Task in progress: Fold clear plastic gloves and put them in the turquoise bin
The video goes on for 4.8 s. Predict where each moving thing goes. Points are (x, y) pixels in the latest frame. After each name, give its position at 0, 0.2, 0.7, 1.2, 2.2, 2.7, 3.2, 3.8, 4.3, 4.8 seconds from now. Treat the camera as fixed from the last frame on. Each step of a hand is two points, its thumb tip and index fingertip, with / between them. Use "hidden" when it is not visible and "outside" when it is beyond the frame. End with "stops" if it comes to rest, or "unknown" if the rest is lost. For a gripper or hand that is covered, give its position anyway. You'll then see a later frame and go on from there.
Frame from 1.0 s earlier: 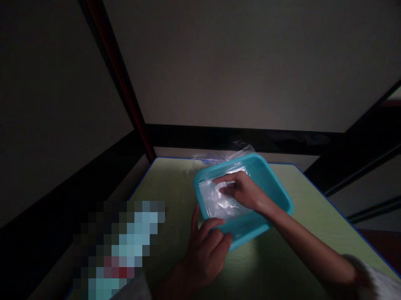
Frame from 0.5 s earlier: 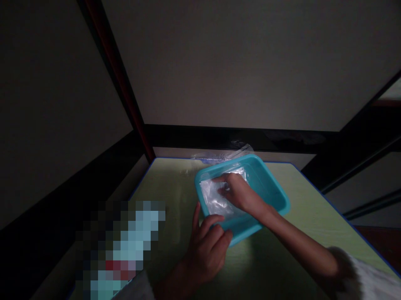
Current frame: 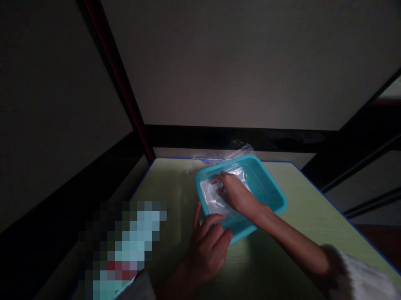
right hand: (219, 190)/(210, 184) (220, 190)/(210, 184) (217, 193)/(210, 188) (221, 186)/(217, 189) (220, 188)/(216, 192) (220, 195)/(203, 187) (222, 199)/(209, 196) (219, 204)/(205, 202) (219, 202)/(203, 197) (220, 202)/(202, 193)

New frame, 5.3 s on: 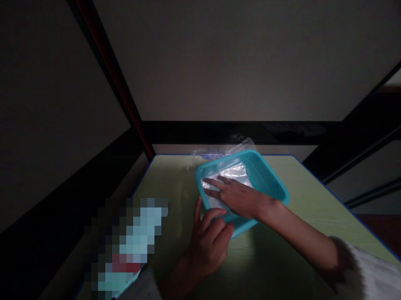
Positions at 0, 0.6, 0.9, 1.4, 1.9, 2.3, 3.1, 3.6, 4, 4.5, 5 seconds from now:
turquoise plastic bin: (241, 193) (243, 194) (243, 194) (242, 192) (239, 191) (241, 191) (178, 164) (173, 165) (173, 167) stops
folded clear plastic glove: (226, 186) (227, 186) (226, 187) (226, 185) (225, 185) (224, 184) (180, 167) (176, 167) stops
clear plastic glove: hidden hidden hidden hidden hidden hidden (230, 174) (230, 174) (230, 174) (231, 178) (234, 216)
left hand: (226, 227)/(234, 229) (227, 229)/(236, 231) (226, 228)/(234, 230) (224, 226)/(233, 230) (222, 225)/(231, 230) (222, 227)/(232, 229) (185, 189)/(187, 192) (182, 185)/(183, 185) (182, 184)/(184, 182) (183, 183)/(185, 176) (223, 218)/(231, 207)

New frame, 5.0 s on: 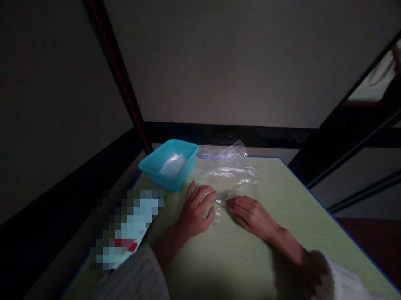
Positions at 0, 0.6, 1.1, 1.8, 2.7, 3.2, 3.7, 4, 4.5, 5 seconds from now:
clear plastic glove: (221, 203) (230, 206) (223, 209) (228, 234) (227, 235) (229, 214) (227, 216) (227, 216) (225, 220) (222, 221)
left hand: (212, 205)/(218, 195) (218, 208)/(219, 214) (214, 201)/(209, 208) (206, 188)/(207, 201) (197, 178)/(215, 184) (194, 183)/(194, 175) (236, 250)/(241, 220) (233, 261)/(240, 227) (244, 271)/(255, 243) (245, 279)/(254, 242)
right hand: (232, 211)/(224, 209) (252, 196)/(245, 196) (240, 210)/(235, 201) (245, 217)/(235, 196) (241, 224)/(227, 203) (241, 206)/(239, 185) (244, 200)/(242, 187) (256, 190)/(253, 181) (227, 223)/(215, 206) (228, 204)/(222, 185)

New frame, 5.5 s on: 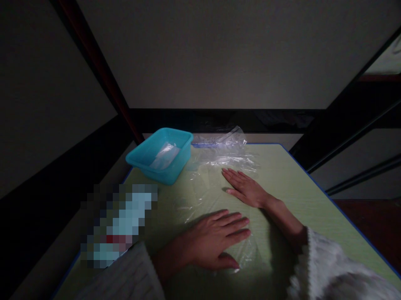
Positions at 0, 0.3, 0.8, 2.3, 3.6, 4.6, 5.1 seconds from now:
clear plastic glove: (219, 213) (218, 214) (213, 215) (222, 211) (217, 216) (224, 218) (226, 223)
left hand: (242, 272)/(252, 234) (241, 276)/(253, 236) (240, 270)/(249, 245) (225, 225)/(217, 195) (260, 228)/(245, 201) (216, 221)/(211, 196) (221, 231)/(216, 202)
right hand: (226, 191)/(221, 174) (230, 189)/(224, 176) (235, 193)/(223, 186) (242, 189)/(231, 178) (253, 237)/(261, 211) (256, 234)/(260, 200) (234, 209)/(238, 186)

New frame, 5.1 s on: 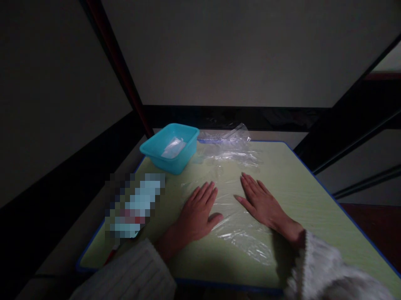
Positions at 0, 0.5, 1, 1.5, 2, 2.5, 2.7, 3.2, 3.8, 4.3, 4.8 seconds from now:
left hand: (222, 215)/(218, 191) (209, 200)/(203, 183) (243, 197)/(234, 180) (210, 193)/(206, 179) (212, 195)/(206, 179) (215, 190)/(210, 175) (225, 182)/(220, 169) (211, 186)/(208, 173) (206, 191)/(205, 176) (208, 197)/(207, 181) (196, 197)/(194, 182)
right hand: (235, 198)/(240, 178) (242, 194)/(239, 177) (243, 195)/(239, 176) (242, 194)/(238, 177) (221, 181)/(216, 169) (223, 181)/(219, 168) (225, 182)/(219, 169) (224, 180)/(219, 168) (223, 181)/(218, 168) (217, 190)/(212, 176) (232, 188)/(229, 172)

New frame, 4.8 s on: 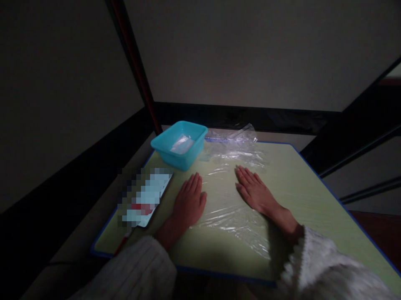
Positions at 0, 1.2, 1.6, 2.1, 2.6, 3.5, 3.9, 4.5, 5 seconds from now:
left hand: (202, 193)/(201, 179) (200, 206)/(200, 189) (202, 222)/(212, 212) (204, 225)/(212, 219) (205, 226)/(213, 220) (212, 233)/(222, 223) (242, 276)/(246, 230) (239, 273)/(244, 228) (238, 272)/(244, 229)
right hand: (238, 186)/(236, 171) (249, 221)/(251, 196) (265, 257)/(258, 246) (273, 255)/(264, 257) (268, 231)/(263, 238) (261, 201)/(251, 194) (250, 239)/(242, 210) (253, 243)/(248, 210) (259, 245)/(247, 216)

